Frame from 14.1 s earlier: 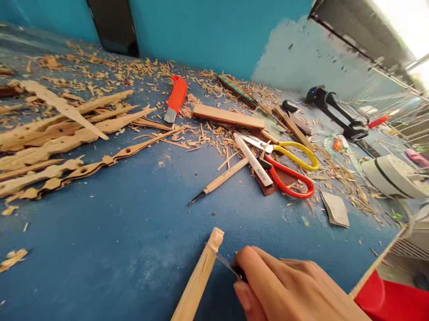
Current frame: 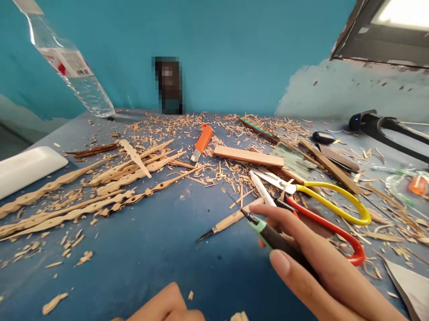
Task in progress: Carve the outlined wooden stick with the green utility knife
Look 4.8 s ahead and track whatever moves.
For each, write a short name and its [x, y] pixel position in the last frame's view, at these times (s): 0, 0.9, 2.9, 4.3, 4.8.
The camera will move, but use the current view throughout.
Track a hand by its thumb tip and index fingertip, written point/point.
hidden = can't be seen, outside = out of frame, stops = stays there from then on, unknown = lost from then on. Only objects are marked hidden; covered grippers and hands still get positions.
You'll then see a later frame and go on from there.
green and black utility knife: [278, 241] [274, 266] hidden hidden outside
right hand: [269, 254]/[253, 210] [252, 289]/[251, 299] unknown

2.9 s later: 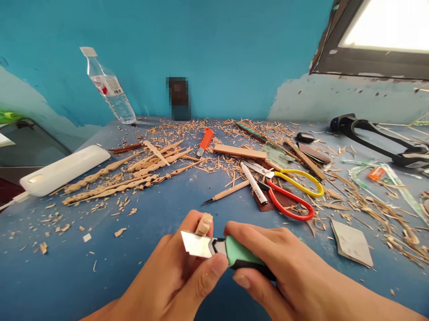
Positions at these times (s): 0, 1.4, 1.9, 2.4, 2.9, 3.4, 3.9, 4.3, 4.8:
green and black utility knife: [236, 252] [237, 254] [230, 243] [233, 220] [256, 222] [233, 221] [255, 216] [277, 216] [267, 209]
wooden stick with black outline: [199, 239] hidden hidden [185, 234] [188, 253] [211, 252] [200, 231] [197, 229] [192, 227]
right hand: [242, 280]/[233, 264] [241, 281]/[226, 254] [222, 263]/[215, 235] [228, 235]/[220, 203] [247, 212]/[238, 225] [210, 236]/[230, 242] [226, 224]/[236, 230] [252, 215]/[253, 213] [258, 222]/[245, 198]

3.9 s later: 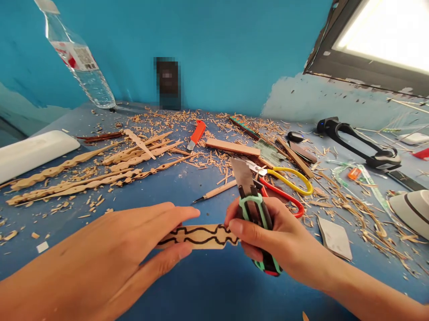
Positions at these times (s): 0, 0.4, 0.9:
green and black utility knife: [255, 218] [272, 216] [263, 208]
wooden stick with black outline: [191, 237] [186, 232] [181, 229]
left hand: [191, 241]/[202, 220] [184, 235]/[198, 222] [185, 233]/[198, 220]
right hand: [223, 229]/[232, 234] [248, 216]/[246, 212] [253, 222]/[240, 196]

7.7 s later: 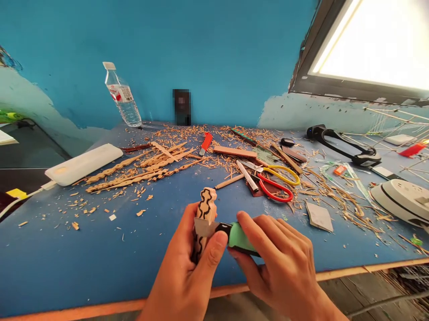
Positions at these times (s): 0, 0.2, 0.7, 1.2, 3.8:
green and black utility knife: [239, 237] [237, 238] [240, 241] [230, 222] [241, 217]
wooden stick with black outline: [202, 231] [202, 232] [202, 234] [198, 224] [188, 221]
right hand: [235, 241]/[234, 216] [234, 240]/[234, 218] [239, 254]/[230, 226] [225, 227]/[227, 207] [238, 235]/[229, 202]

